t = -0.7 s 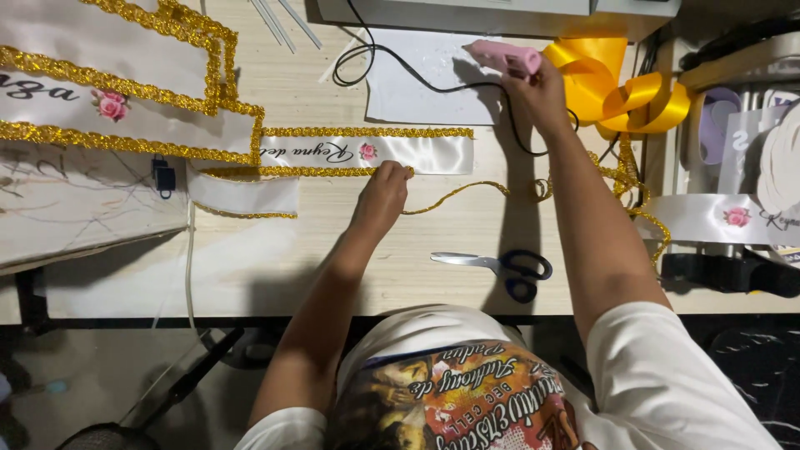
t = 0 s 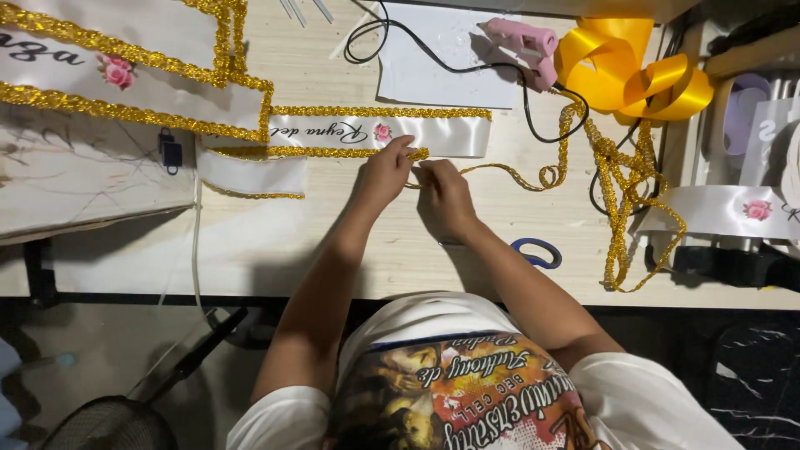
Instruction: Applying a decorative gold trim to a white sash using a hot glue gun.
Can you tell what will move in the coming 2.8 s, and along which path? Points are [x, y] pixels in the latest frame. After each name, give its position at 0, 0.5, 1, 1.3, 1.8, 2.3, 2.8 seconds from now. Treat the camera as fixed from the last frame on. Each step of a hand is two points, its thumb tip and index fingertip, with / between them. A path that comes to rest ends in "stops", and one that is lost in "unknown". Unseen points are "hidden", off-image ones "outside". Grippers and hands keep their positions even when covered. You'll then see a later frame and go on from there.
long gold sequin trim: [465, 171] [430, 190] [430, 189] [427, 194] [436, 170] [479, 161] [481, 159]
right hand: [430, 177]/[426, 164] [426, 180]/[422, 175] [429, 184]/[424, 176] [426, 192]/[419, 182] [427, 172]/[429, 179] [479, 161]/[485, 170] [478, 158]/[488, 168]

